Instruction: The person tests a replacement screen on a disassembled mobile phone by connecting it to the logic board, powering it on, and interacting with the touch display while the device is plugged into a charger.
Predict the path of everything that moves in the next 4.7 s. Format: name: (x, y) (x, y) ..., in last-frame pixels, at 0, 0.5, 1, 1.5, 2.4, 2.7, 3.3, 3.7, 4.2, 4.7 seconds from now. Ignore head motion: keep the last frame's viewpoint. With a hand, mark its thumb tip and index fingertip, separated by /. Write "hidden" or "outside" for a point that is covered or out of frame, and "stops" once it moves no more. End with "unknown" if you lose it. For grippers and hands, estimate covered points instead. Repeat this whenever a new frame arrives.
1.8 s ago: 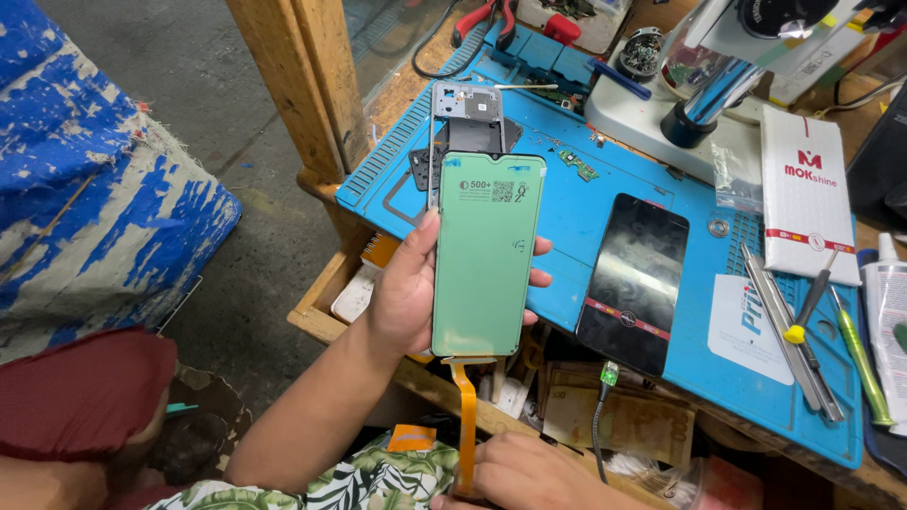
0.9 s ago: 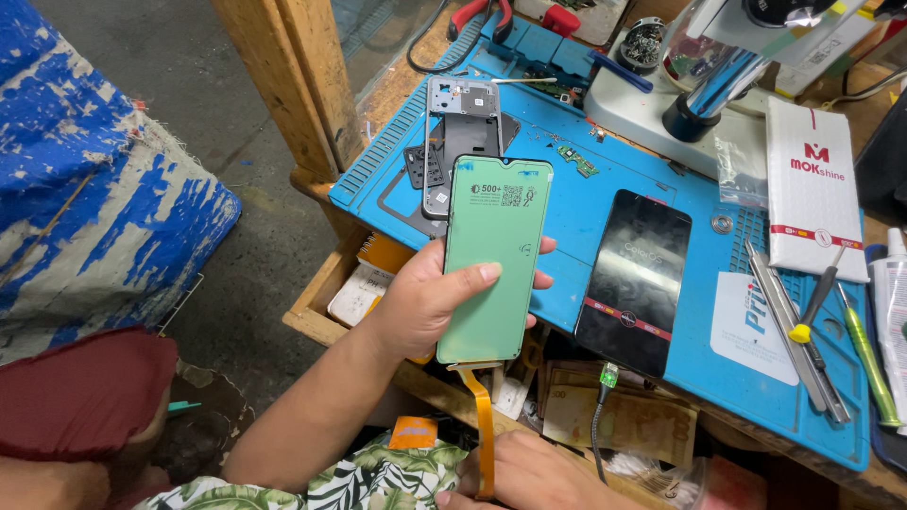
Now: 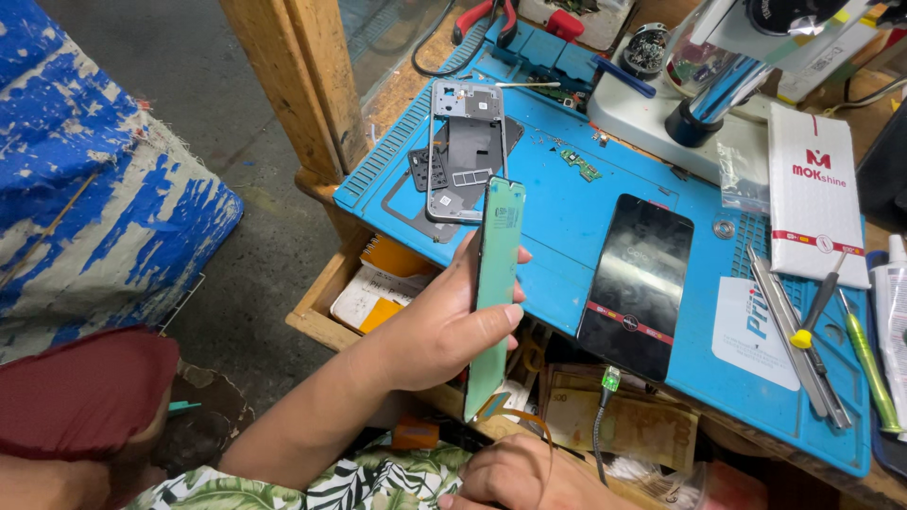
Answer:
green-backed phone screen with orange flex cable: (495, 290) (486, 295) (481, 300) (479, 301) (480, 291) (471, 287) (466, 281) (462, 278) (451, 271) (441, 266)
left hand: (513, 315)/(525, 250) (527, 318)/(498, 195) (525, 316)/(493, 193) (528, 320)/(486, 193) (490, 300)/(521, 252) (463, 278)/(515, 231) (382, 254)/(506, 218) (375, 244)/(503, 214) (369, 201)/(499, 202) (386, 201)/(483, 197)
right hand: outside/(470, 502) outside/(475, 497) (441, 502)/(433, 493) (450, 503)/(434, 495) outside/(432, 492) outside/(451, 489) outside/(451, 496) outside/(446, 499) stops

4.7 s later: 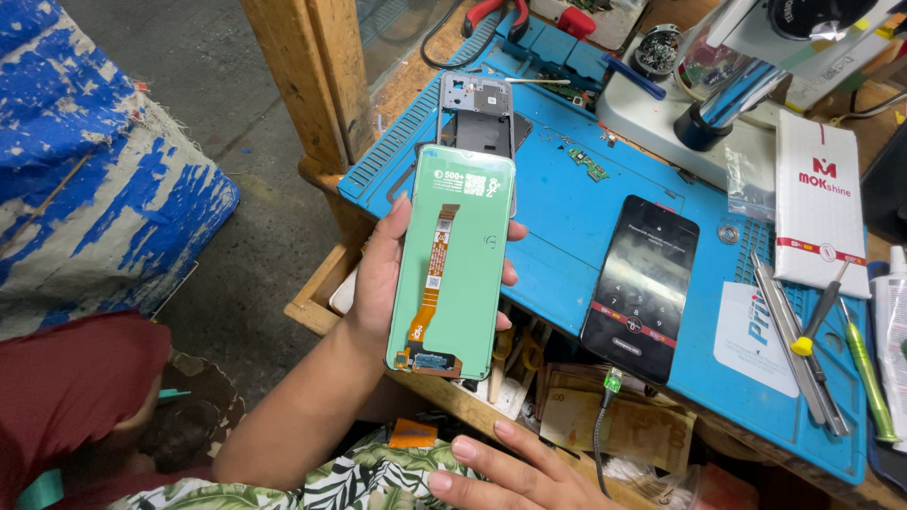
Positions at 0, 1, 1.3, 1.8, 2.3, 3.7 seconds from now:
green-backed phone screen with orange flex cable: (452, 262) (456, 263) (456, 263) (447, 261) (449, 262) (417, 245)
left hand: (399, 194)/(498, 194) (407, 200)/(498, 197) (417, 209)/(502, 205) (391, 199)/(496, 199) (420, 235)/(498, 203) (340, 186)/(458, 171)

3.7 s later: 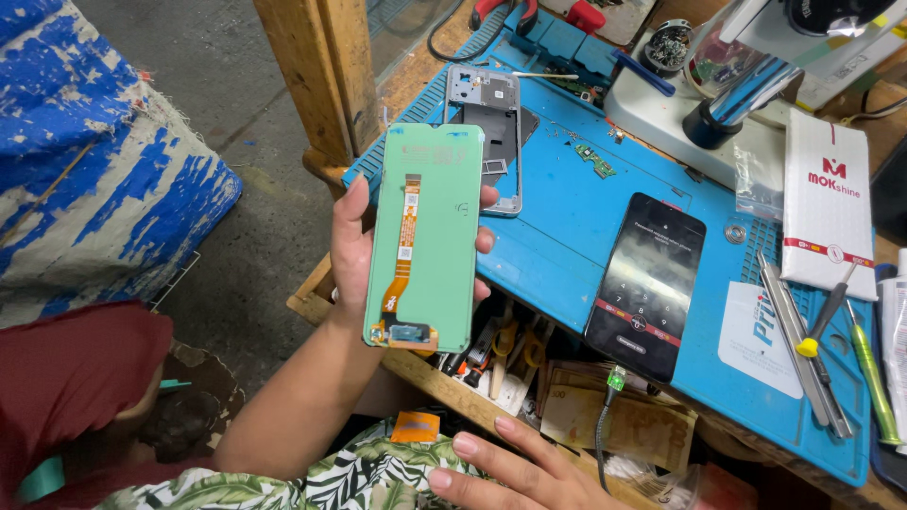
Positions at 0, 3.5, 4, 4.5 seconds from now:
green-backed phone screen with orange flex cable: (424, 238) hidden hidden (61, 376)
right hand: outside/(449, 498) (677, 338)/(651, 287) (715, 353)/(690, 303) (794, 361)/(767, 314)

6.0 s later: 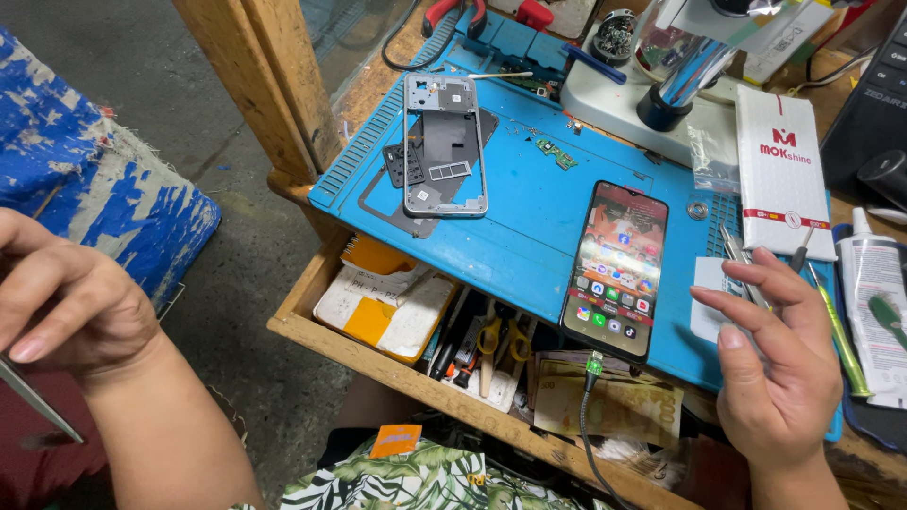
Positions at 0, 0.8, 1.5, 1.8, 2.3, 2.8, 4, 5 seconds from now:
green-backed phone screen with orange flex cable: (34, 398) (43, 399) (43, 399) (51, 396) (75, 315) (211, 255) (376, 241) (8, 327)
left hand: outside outside outside outside/(0, 308) outside/(28, 220) (115, 228)/(240, 175) (294, 219)/(405, 177) outside

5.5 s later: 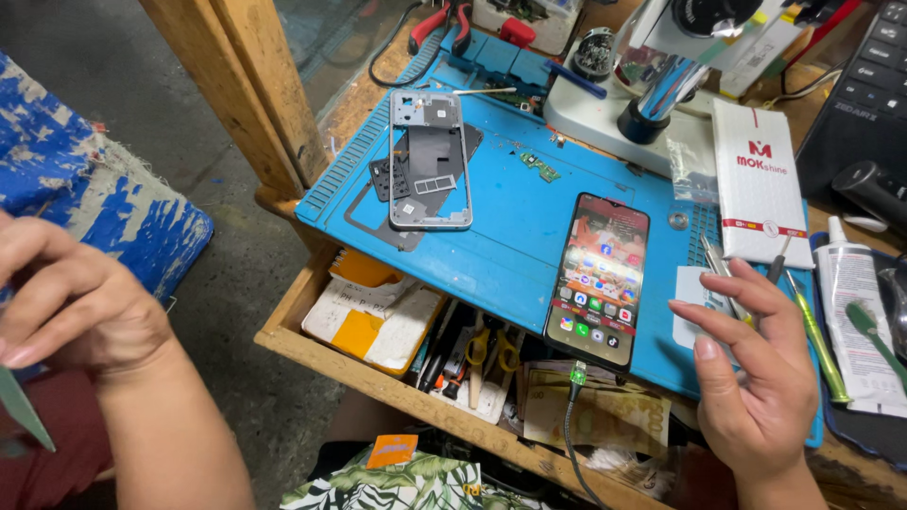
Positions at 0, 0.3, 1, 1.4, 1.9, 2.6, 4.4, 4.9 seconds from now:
green-backed phone screen with orange flex cable: (17, 397) (53, 310) (97, 307) (132, 289) (177, 273) (172, 271) hidden hidden
left hand: outside outside/(34, 199) (27, 259)/(112, 207) (54, 245)/(154, 186) (94, 256)/(173, 172) (84, 246)/(169, 170) unknown
right hand: (702, 338)/(682, 309) (699, 338)/(681, 308) (699, 339)/(681, 309) (696, 339)/(679, 308) (686, 338)/(704, 343) (840, 331)/(728, 289) (801, 325)/(778, 336) (808, 328)/(781, 335)

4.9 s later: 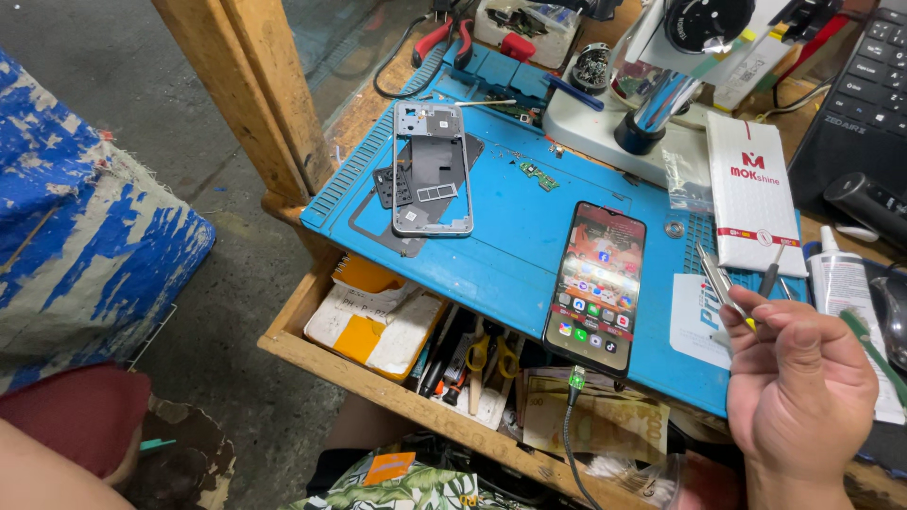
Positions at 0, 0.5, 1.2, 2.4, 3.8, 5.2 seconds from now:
black smartphone with red sticker strip: (595, 288) (595, 288) (595, 288) (598, 287) (578, 351) (531, 349)
braided charging cable with green-lit plug: (567, 421) (567, 421) (567, 421) (569, 422) (539, 501) (544, 492)
right hand: (802, 336)/(776, 344) (796, 334)/(775, 335) (631, 444)/(614, 400) (588, 395)/(570, 365) (552, 495)/(545, 426) (478, 495)/(526, 402)

